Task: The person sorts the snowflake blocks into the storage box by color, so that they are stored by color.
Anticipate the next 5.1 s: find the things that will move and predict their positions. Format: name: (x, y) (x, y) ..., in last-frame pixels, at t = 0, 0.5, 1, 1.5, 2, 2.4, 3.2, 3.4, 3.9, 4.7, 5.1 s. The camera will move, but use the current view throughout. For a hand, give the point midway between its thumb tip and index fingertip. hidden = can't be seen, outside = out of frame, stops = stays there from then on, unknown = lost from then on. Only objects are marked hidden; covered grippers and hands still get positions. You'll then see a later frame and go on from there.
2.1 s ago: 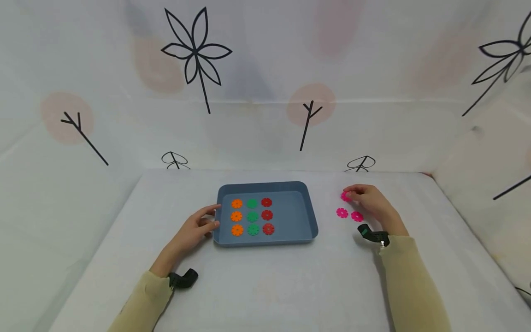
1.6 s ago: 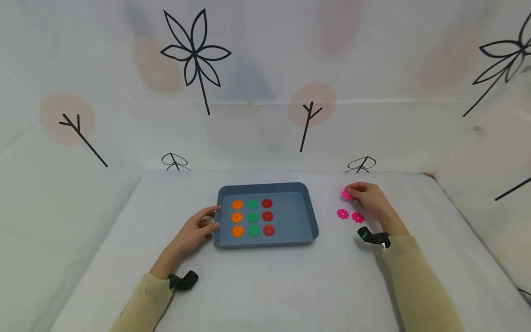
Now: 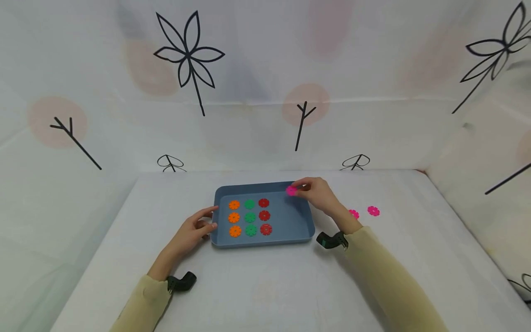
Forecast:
pink snowflake block: (291, 191) (278, 190) (275, 191) (276, 195) stops
right hand: (300, 191) (287, 190) (284, 190) (284, 195) (283, 195) (282, 199) (285, 194) (290, 192) (330, 192) (385, 205) (388, 206)

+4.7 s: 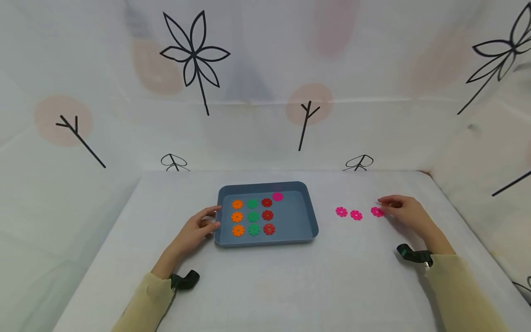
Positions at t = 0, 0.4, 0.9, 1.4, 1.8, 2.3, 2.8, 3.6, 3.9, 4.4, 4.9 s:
pink snowflake block: (377, 211) (377, 211) (377, 211) (377, 212) (378, 211) (379, 212) (380, 211) (380, 209) (375, 206) (361, 203) (339, 196)
right hand: (389, 205) (391, 207) (390, 207) (386, 211) (386, 212) (385, 212) (389, 208) (391, 205) (386, 204) (373, 203) (350, 197)

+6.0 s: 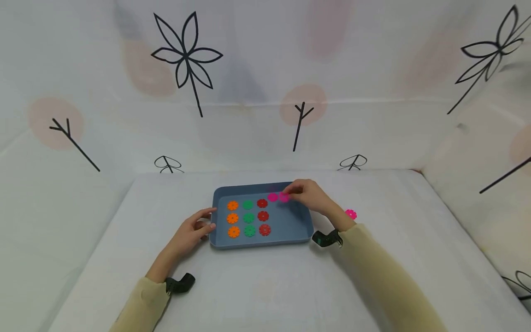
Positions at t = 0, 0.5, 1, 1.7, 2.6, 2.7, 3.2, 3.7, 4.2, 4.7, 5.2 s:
pink snowflake block: (284, 197) (274, 196) (275, 197) (275, 206) stops
right hand: (292, 195) (284, 192) (285, 195) (284, 203) (284, 200) (284, 197) (299, 189) (338, 197) (364, 209) (360, 214) (360, 213)

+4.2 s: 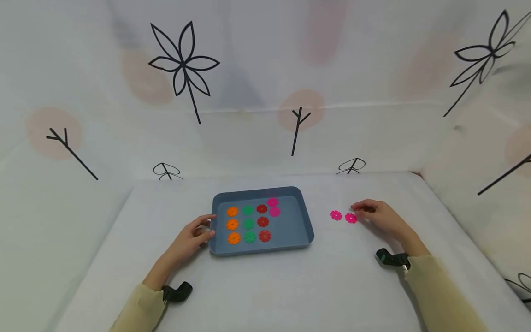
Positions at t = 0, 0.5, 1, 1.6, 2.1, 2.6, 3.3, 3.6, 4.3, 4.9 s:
pink snowflake block: (351, 218) (350, 217) (354, 215) (354, 214) (354, 213) (351, 207) (335, 206) (326, 206) (304, 203) (288, 204)
right hand: (363, 212) (360, 217) (360, 216) (361, 214) (364, 211) (363, 206) (346, 204) (337, 203) (314, 201) (296, 202)

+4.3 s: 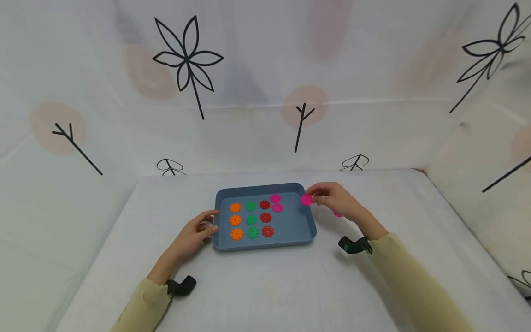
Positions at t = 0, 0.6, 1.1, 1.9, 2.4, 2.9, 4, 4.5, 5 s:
pink snowflake block: (307, 199) (291, 201) (282, 204) (280, 213) (280, 215) (280, 216) stops
right hand: (317, 198) (299, 198) (290, 201) (287, 208) (287, 209) (285, 210) (285, 212) (291, 205) (322, 197)

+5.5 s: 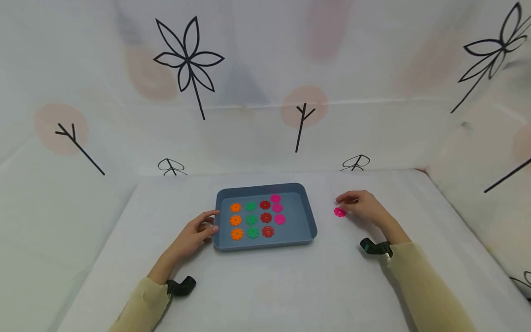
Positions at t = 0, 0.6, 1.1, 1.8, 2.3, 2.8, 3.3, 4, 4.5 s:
pink snowflake block: (339, 212) (340, 210) (339, 210) (342, 206) (341, 206) (343, 203) (334, 199) (313, 199) (298, 203)
right hand: (347, 206) (347, 211) (346, 209) (348, 206) (350, 203) (352, 199) (345, 197) (322, 197) (307, 201)

